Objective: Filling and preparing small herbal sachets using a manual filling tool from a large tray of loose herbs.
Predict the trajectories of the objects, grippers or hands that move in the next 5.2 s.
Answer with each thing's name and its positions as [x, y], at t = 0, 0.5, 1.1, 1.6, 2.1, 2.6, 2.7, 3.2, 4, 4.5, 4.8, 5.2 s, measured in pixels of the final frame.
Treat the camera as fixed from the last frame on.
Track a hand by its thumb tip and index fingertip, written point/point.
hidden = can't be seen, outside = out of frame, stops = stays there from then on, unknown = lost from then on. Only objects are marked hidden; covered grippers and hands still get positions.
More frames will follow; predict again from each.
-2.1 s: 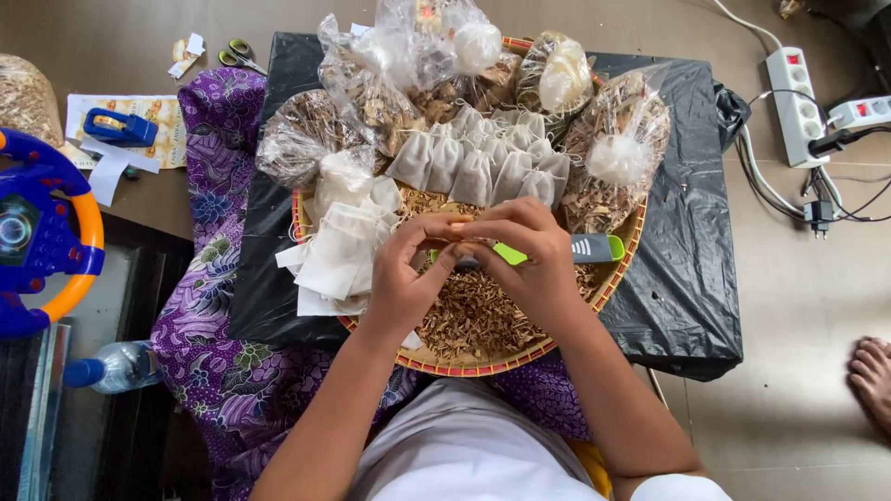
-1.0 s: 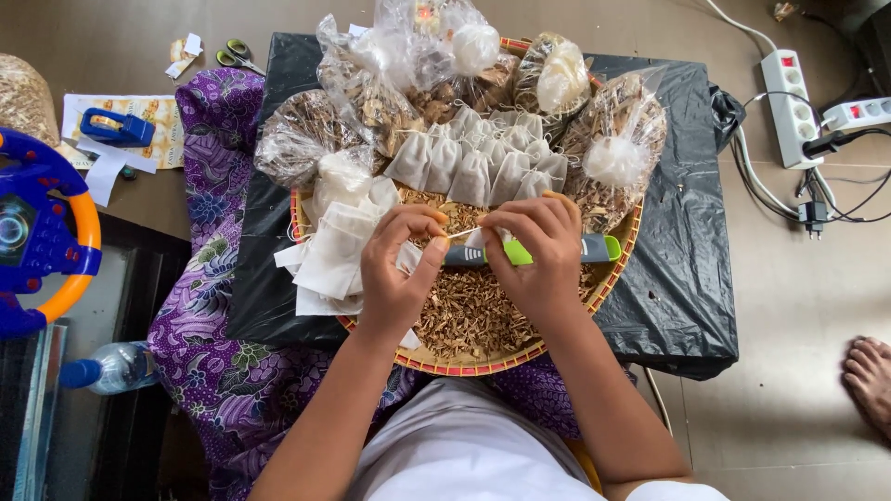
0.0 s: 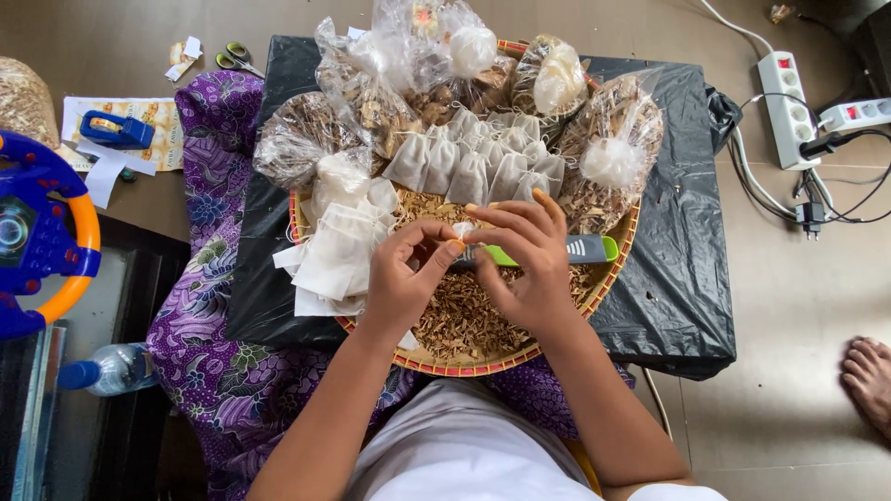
white drawstring sachet: [464, 234] [457, 251] [475, 260] [476, 269] [476, 277] [476, 277] [476, 276] [477, 273] [472, 269] [474, 268] stops
left hand: [457, 242]/[458, 245] [443, 243]/[438, 244] [468, 235]/[471, 238] [470, 251]/[458, 239] [483, 262]/[466, 244] [477, 255]/[474, 247] [479, 255]/[475, 245] [477, 252]/[475, 244] [468, 244]/[472, 237] [464, 238]/[470, 237] [474, 245]/[481, 246] [478, 250]/[480, 250]
right hand: [471, 244]/[464, 243] [482, 236]/[485, 239] [484, 235]/[485, 232] [489, 254]/[495, 248] [485, 257]/[486, 252] [486, 254]/[497, 248] [484, 253]/[494, 247] [483, 248]/[484, 246] [474, 243]/[481, 241] [483, 237]/[485, 242] [488, 244]/[483, 249] [484, 248]/[487, 247]

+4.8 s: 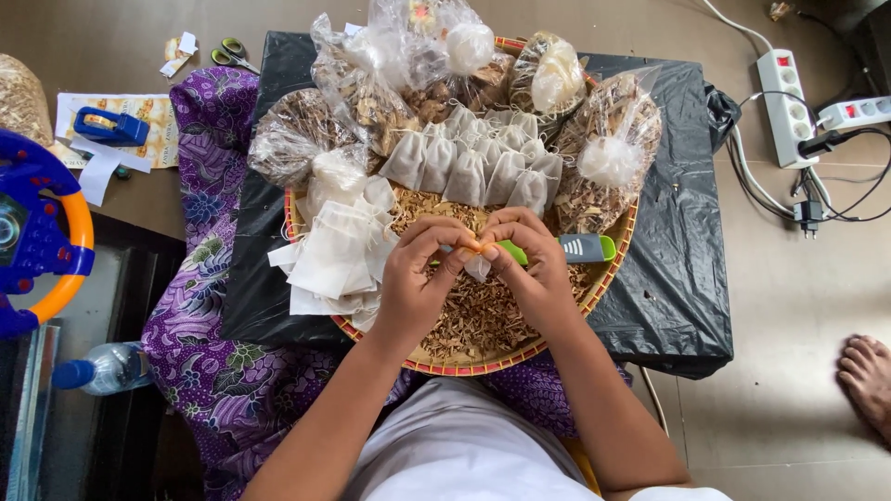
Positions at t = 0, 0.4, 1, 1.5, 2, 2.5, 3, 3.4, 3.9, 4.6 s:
white drawstring sachet: [477, 267] [476, 270] [471, 265] [477, 277] [478, 274] [473, 268] [469, 256] [470, 252] [463, 273] [451, 253]
left hand: [470, 245]/[477, 246] [474, 250]/[477, 250] [467, 247]/[469, 244] [479, 258]/[480, 255] [476, 257]/[481, 247] [464, 250]/[467, 245] [447, 243]/[452, 239] [439, 235]/[442, 231] [445, 243]/[447, 242] [429, 233]/[433, 234]
right hand: [484, 244]/[479, 249] [480, 248]/[483, 247] [478, 250]/[480, 248] [477, 263]/[487, 262] [483, 250]/[485, 254] [483, 249]/[484, 250] [492, 243]/[488, 246] [492, 240]/[487, 244] [482, 259]/[483, 256] [473, 250]/[473, 245]

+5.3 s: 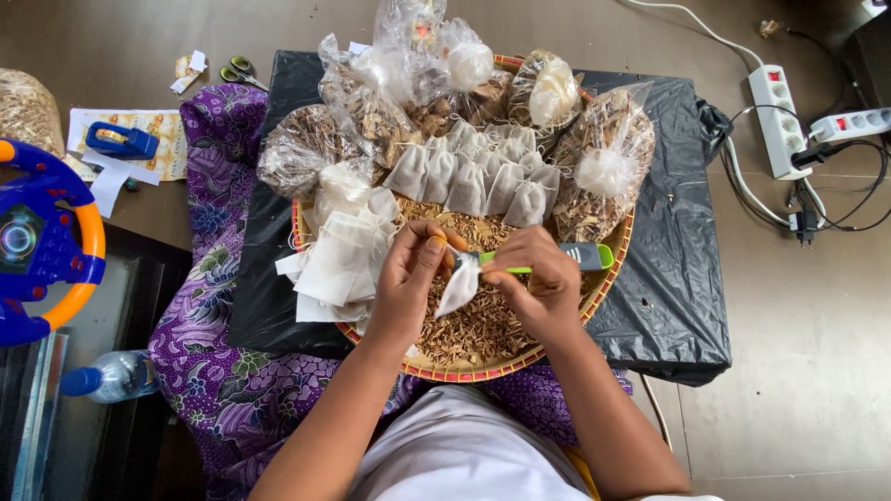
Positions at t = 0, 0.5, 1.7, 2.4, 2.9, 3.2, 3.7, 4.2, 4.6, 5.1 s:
white drawstring sachet: [459, 284] [462, 261] [457, 262] [471, 271] [482, 277] [477, 276] [484, 261] [490, 246] [483, 270] [482, 287]
left hand: [436, 239]/[444, 240] [423, 236]/[432, 237] [441, 246]/[447, 245] [451, 248]/[457, 247] [459, 252]/[464, 251] [462, 255]/[458, 248] [463, 255]/[468, 250] [468, 262]/[474, 251] [461, 258]/[468, 249] [477, 268]/[480, 267]
right hand: [487, 266]/[488, 271] [486, 256]/[492, 268] [468, 270]/[466, 262] [474, 253]/[470, 246] [475, 259]/[477, 252] [473, 261]/[473, 255] [480, 254]/[476, 252] [481, 253]/[502, 250] [480, 253]/[487, 241] [489, 262]/[489, 231]

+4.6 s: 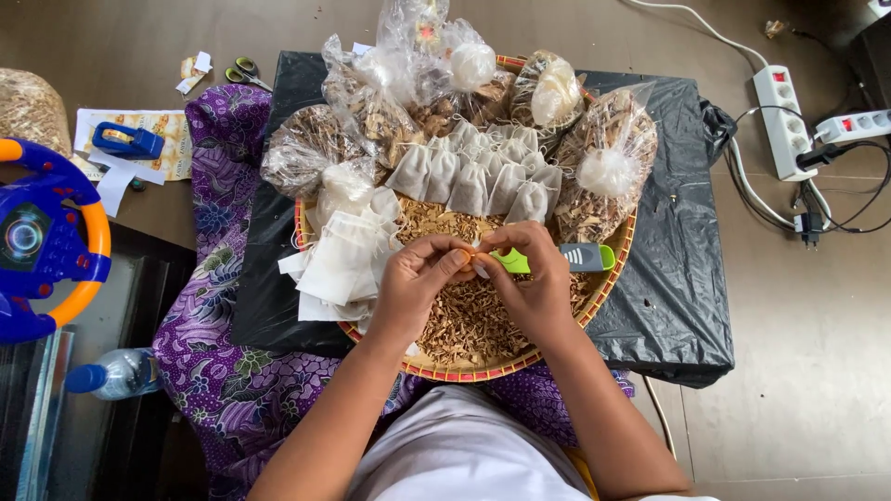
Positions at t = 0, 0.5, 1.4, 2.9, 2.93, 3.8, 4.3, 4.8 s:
white drawstring sachet: [482, 269] [481, 285] [486, 298] [461, 265] [461, 266] [448, 195] [437, 202] [437, 202]
left hand: [460, 257]/[467, 248] [476, 266]/[479, 265] [474, 262]/[478, 265] [438, 244]/[443, 242] [441, 246]/[445, 238] [431, 251]/[439, 233] [412, 222]/[432, 212] [362, 240]/[387, 226]
right hand: [479, 251]/[486, 239] [488, 260]/[488, 229] [489, 266]/[488, 248] [460, 271]/[461, 242] [460, 271]/[463, 243] [449, 201]/[468, 180] [445, 203]/[449, 165] [409, 250]/[402, 238]

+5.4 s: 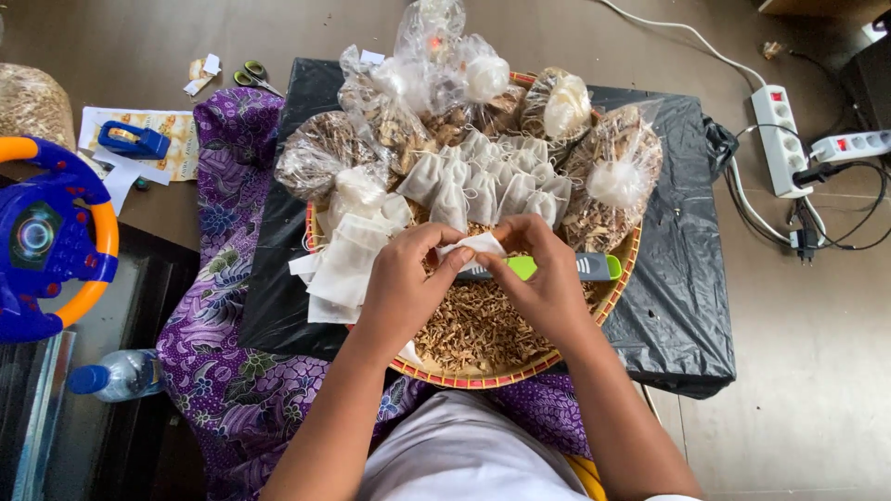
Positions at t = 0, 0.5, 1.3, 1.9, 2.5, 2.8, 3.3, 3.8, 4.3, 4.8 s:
white drawstring sachet: [473, 246] [479, 260] [480, 264] [479, 267] [475, 267] [479, 268] [469, 266] [427, 241] [420, 239] [433, 242]
green and gray measuring scoop: [529, 267] [529, 267] [529, 267] [529, 267] [529, 267] [529, 267] [529, 267] [533, 267] [527, 237] [561, 256]
left hand: [469, 256]/[463, 246] [476, 257]/[473, 255] [481, 266]/[477, 266] [474, 266]/[467, 264] [478, 261]/[475, 255] [473, 258]/[469, 260] [456, 243]/[459, 249] [405, 233]/[407, 226] [399, 231]/[398, 226] [417, 228]/[419, 227]
right hand: [482, 257]/[496, 236] [493, 260]/[501, 254] [492, 267]/[499, 261] [497, 267]/[504, 265] [487, 268]/[494, 270] [509, 265]/[495, 271] [490, 273]/[488, 260] [522, 279]/[513, 253] [506, 248]/[490, 235] [546, 270]/[535, 245]

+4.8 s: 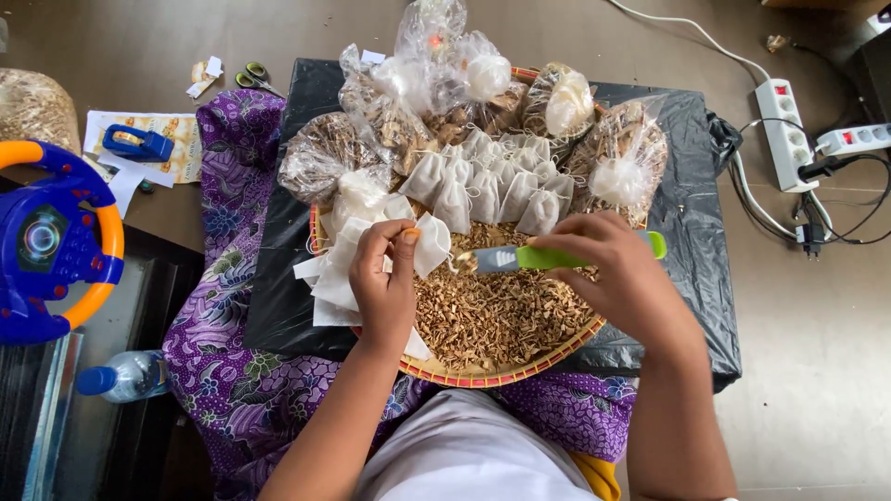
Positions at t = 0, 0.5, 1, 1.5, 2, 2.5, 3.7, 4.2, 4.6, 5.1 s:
white drawstring sachet: [430, 244] [450, 251] [453, 259] [454, 254] [451, 250] [456, 254] [460, 246] [421, 229] [422, 229] [439, 231]
green and gray measuring scoop: [560, 255] [585, 243] [577, 235] [595, 223] [594, 229] [533, 266] [526, 267] [526, 242] [537, 239] [547, 257]
left hand: [414, 230]/[416, 229] [439, 236]/[441, 238] [452, 245]/[445, 240] [441, 246]/[438, 243] [433, 237]/[434, 241] [435, 239]/[436, 246] [446, 249]/[440, 249] [416, 236]/[405, 242] [419, 236]/[407, 242] [432, 239]/[422, 242]
right hand: [545, 269]/[533, 245] [562, 263]/[554, 230] [557, 256]/[536, 228] [560, 223]/[543, 217] [568, 225]/[559, 231] [503, 276]/[497, 241] [487, 251]/[485, 240] [508, 250]/[500, 229] [520, 257]/[500, 243] [533, 278]/[515, 255]

